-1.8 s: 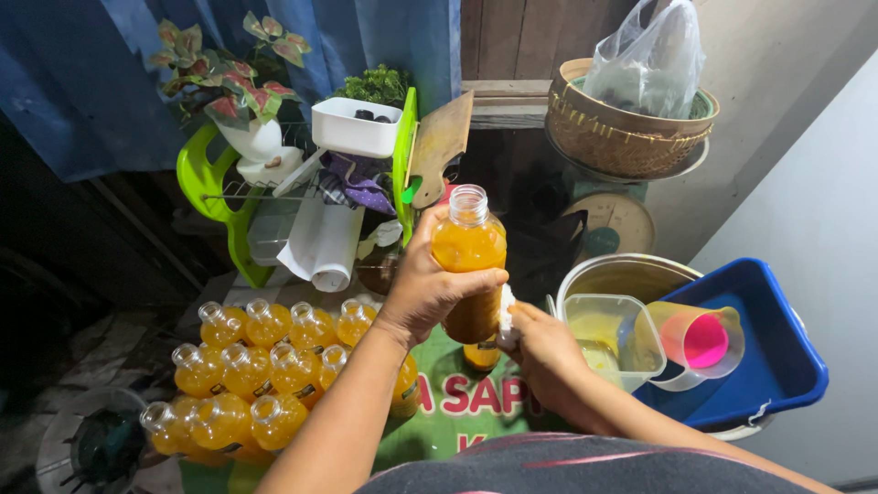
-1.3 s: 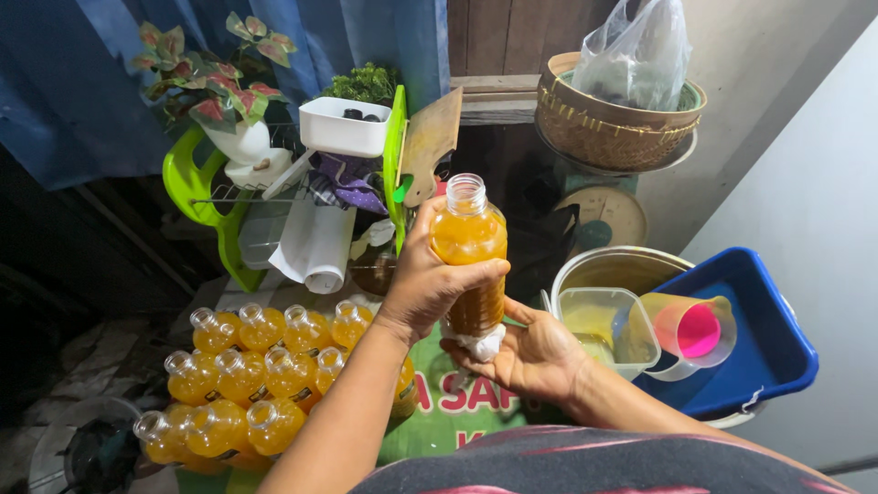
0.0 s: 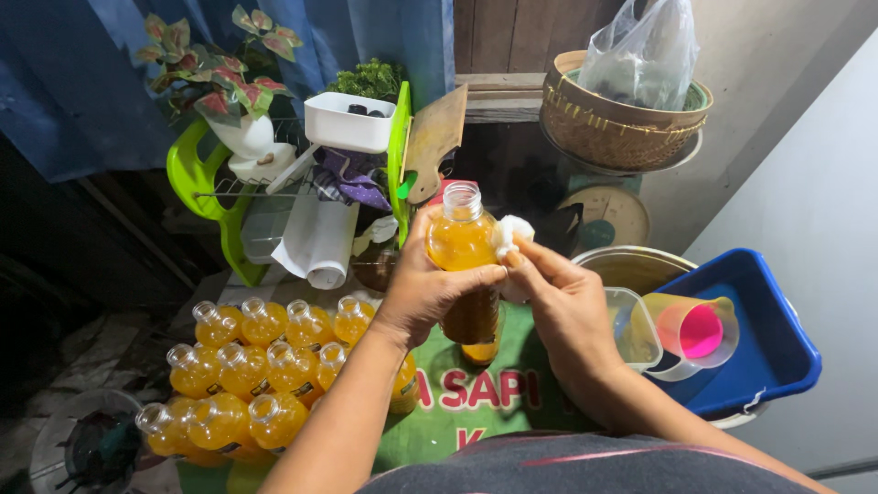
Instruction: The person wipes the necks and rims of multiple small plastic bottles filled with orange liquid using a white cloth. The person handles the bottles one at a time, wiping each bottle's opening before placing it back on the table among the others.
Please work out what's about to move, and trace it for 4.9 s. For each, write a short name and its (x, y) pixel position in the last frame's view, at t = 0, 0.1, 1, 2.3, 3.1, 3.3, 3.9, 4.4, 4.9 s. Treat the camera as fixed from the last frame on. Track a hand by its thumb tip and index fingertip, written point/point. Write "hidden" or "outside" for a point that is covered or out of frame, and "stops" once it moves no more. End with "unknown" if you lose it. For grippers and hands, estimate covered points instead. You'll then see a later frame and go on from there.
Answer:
full bottle of orange drink: (465, 265) (465, 259) (476, 256) (490, 286) (490, 279) (495, 268) (523, 257) (521, 265) (490, 314)
crumpled white cloth: (512, 237) (511, 270) (491, 342) (517, 230) (512, 302) (516, 320) (503, 346) (508, 368) (533, 310)
left hand: (499, 273)/(467, 211) (498, 268)/(465, 204) (509, 269)/(470, 206) (504, 309)/(484, 234) (513, 299)/(488, 236) (517, 290)/(489, 224) (545, 286)/(518, 213) (543, 298)/(513, 219) (515, 350)/(484, 291)
right hand: (516, 262)/(504, 241) (512, 279)/(500, 265) (506, 283)/(467, 305) (537, 241)/(512, 225) (513, 287)/(499, 278) (510, 304)/(494, 300) (518, 281)/(482, 298) (504, 298)/(495, 335) (529, 299)/(522, 311)

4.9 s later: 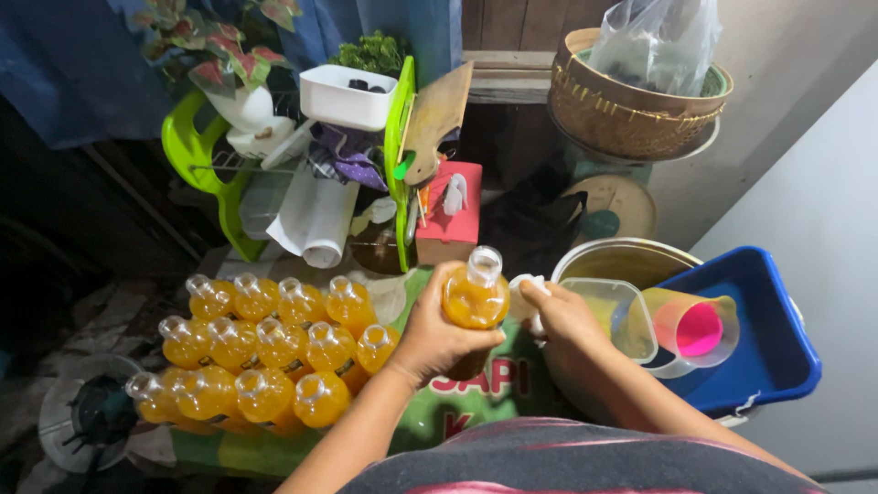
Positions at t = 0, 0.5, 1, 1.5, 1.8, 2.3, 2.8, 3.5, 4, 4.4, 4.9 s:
full bottle of orange drink: (476, 296) (466, 364) (462, 373) (466, 379) (466, 379) (466, 374) (469, 368) (468, 369) (467, 358) (471, 370) (467, 369)
crumpled white cloth: (530, 296) (515, 366) (517, 359) (528, 337) (473, 319) (434, 354) (448, 360) (465, 383) (495, 378) (484, 351) (487, 372)
left hand: (503, 335)/(477, 274) (485, 390)/(457, 340) (483, 399)/(450, 348) (457, 367)/(448, 331) (474, 312)/(484, 302) (431, 352)/(430, 348) (449, 372)/(447, 358) (474, 394)/(469, 385) (482, 383)/(466, 372) (480, 388)/(462, 350) (475, 388)/(462, 356)
right hand: (526, 286)/(518, 297) (522, 361)/(509, 356) (527, 353)/(512, 355) (535, 336)/(525, 325) (479, 321)/(468, 314) (471, 396)/(478, 334) (469, 394)/(475, 344) (476, 396)/(478, 342) (500, 382)/(496, 373) (491, 352)/(489, 342) (491, 381)/(494, 368)

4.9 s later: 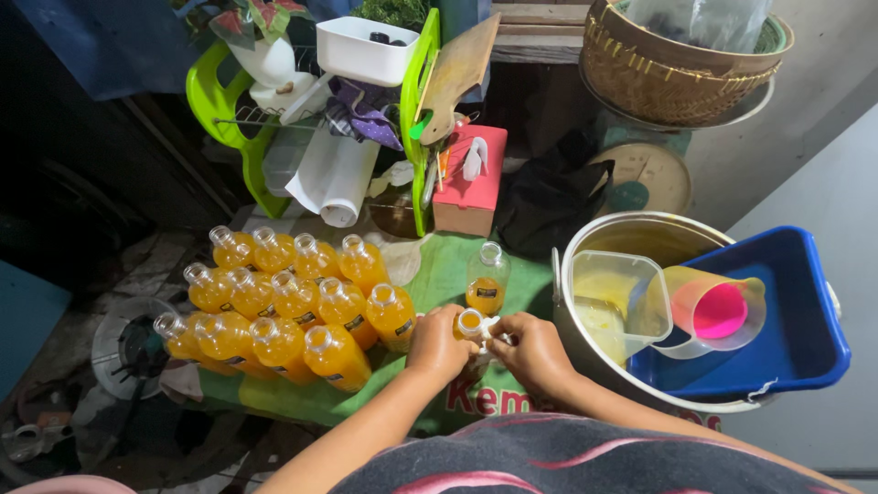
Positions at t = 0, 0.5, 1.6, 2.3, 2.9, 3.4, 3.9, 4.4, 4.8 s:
full bottle of orange drink: (469, 332) (471, 341) (429, 276) (409, 270) stops
partly filled bottle of orange drink: (487, 279) (487, 279) (487, 279) (487, 279) (487, 269) (484, 288) (483, 324) (481, 330) (475, 330)
crumpled white cloth: (488, 336) (494, 371) (501, 360) (488, 355) (507, 350) (517, 345) (496, 302) (505, 323) (512, 333)
left hand: (476, 351)/(465, 320) (482, 337)/(460, 308) (439, 264)/(422, 242) (415, 263)/(402, 246) (501, 279)/(487, 244) (491, 286)/(482, 261) (489, 331)/(485, 301) (489, 328)/(480, 299) (477, 336)/(473, 284)
right hand: (491, 345)/(495, 333) (502, 378)/(499, 371) (508, 359)/(504, 354) (494, 354)/(492, 350) (512, 348)/(510, 345) (527, 337)/(525, 336) (503, 302)/(495, 290) (507, 338)/(502, 329) (526, 326)/(519, 320)

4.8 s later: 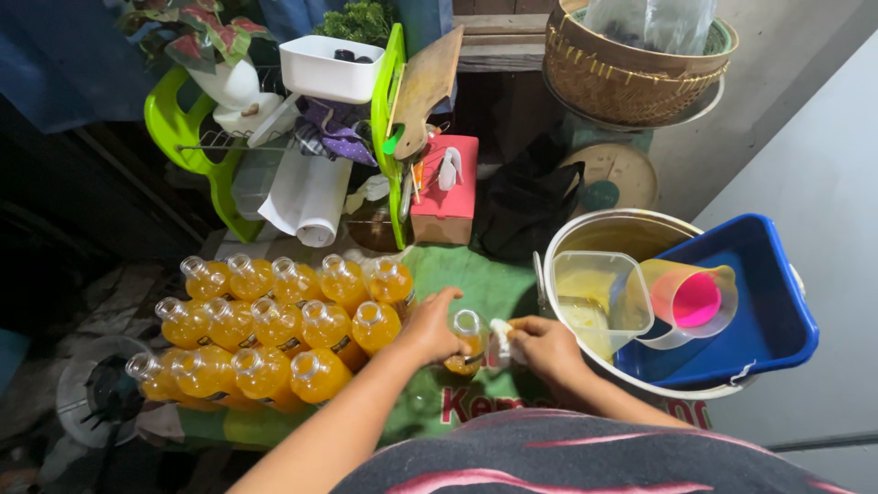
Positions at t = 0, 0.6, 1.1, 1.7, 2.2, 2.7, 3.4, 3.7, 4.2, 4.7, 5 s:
partly filled bottle of orange drink: (464, 343) (465, 342) (465, 344) (476, 314) (495, 317) (494, 326) (447, 301) (437, 307) (431, 313) (420, 321) (420, 321)
full bottle of orange drink: (321, 377) (321, 377) (321, 377) (321, 377) (321, 377) (321, 377) (321, 377) (321, 377) (321, 377) (327, 410) (294, 405)
crumpled white cloth: (499, 342) (485, 341) (493, 365) (516, 371) (501, 379) (507, 373) (514, 364) (517, 369) (503, 370) (453, 375) (400, 377)
left hand: (466, 349)/(457, 297) (475, 349)/(461, 316) (482, 355)/(447, 305) (496, 316)/(460, 276) (515, 322)/(484, 277) (519, 332)/(485, 281) (471, 317)/(434, 280) (460, 320)/(423, 289) (446, 319)/(406, 295) (344, 330)/(339, 314) (303, 379)/(305, 347)
right hand: (512, 334)/(505, 328) (490, 335)/(492, 328) (496, 369)/(493, 364) (524, 347)/(504, 353) (520, 314)/(490, 336) (516, 324)/(503, 360) (513, 360)/(511, 364) (514, 363)/(506, 364) (499, 370)/(491, 364) (458, 349)/(442, 361) (408, 365)/(393, 366)

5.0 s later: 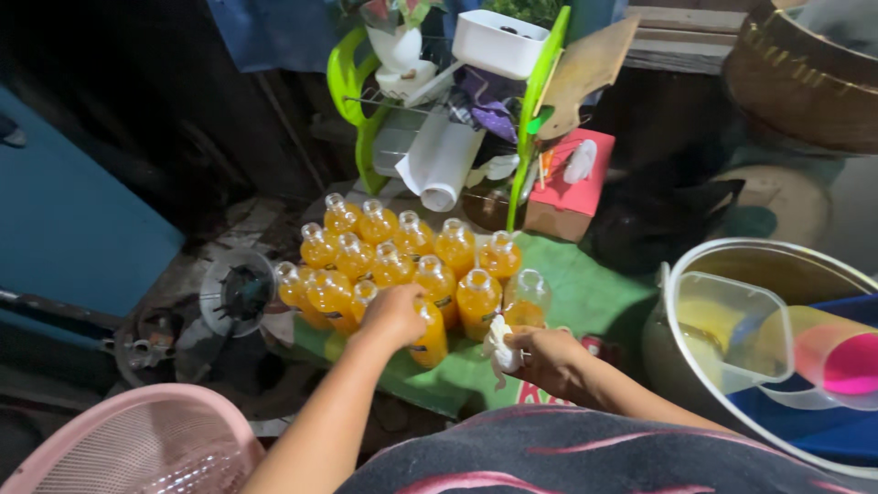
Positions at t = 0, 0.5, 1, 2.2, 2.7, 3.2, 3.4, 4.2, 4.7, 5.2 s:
full bottle of orange drink: (425, 332) (407, 325) (400, 323) (409, 338) (420, 338) (416, 338) (415, 334) (408, 328) stops
crumpled white cloth: (501, 346) (438, 304) (456, 340) (467, 345) (453, 320) (467, 348) (464, 322) (457, 337) (428, 295) (443, 322)
left hand: (416, 318)/(422, 291) (414, 309)/(419, 295) (412, 303)/(418, 296) (426, 323)/(438, 310) (441, 330)/(446, 309) (434, 334)/(445, 316) (433, 333)/(436, 303) (426, 334)/(432, 307) (424, 325)/(423, 282) (427, 333)/(424, 291)
right hand: (512, 337)/(495, 333) (449, 310)/(446, 303) (455, 332)/(453, 326) (470, 333)/(464, 333) (465, 327)/(462, 316) (472, 348)/(464, 340) (470, 322)/(470, 313) (461, 336)/(457, 327) (438, 311)/(432, 299) (438, 336)/(442, 335)

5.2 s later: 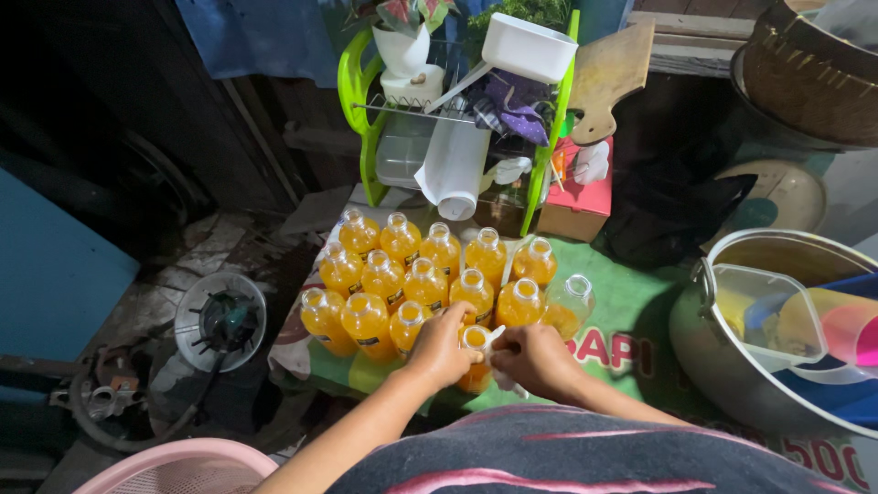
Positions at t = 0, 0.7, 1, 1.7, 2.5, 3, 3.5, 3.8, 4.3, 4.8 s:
full bottle of orange drink: (473, 355) (473, 348) (474, 361) (479, 351) (493, 352) (488, 354) (476, 361) stops
crumpled white cloth: (498, 343) (472, 371) (440, 344) (462, 332) (479, 359) (452, 376) (398, 347) (428, 319) (431, 288) (439, 350)
left hand: (481, 356)/(470, 311) (480, 372)/(467, 354) (435, 349)/(436, 335) (459, 337)/(466, 324) (491, 380)/(479, 369) (445, 383)/(450, 379) (396, 354)/(394, 342) (422, 335)/(419, 324) (403, 330)/(393, 301) (406, 328)/(400, 317)
right hand: (498, 359)/(497, 356) (480, 362)/(473, 367) (468, 385)/(480, 316) (463, 374)/(474, 329) (483, 372)/(501, 326) (480, 367)/(494, 318) (482, 353)/(500, 297) (422, 348)/(428, 307) (434, 301)/(424, 283) (425, 325)/(436, 318)

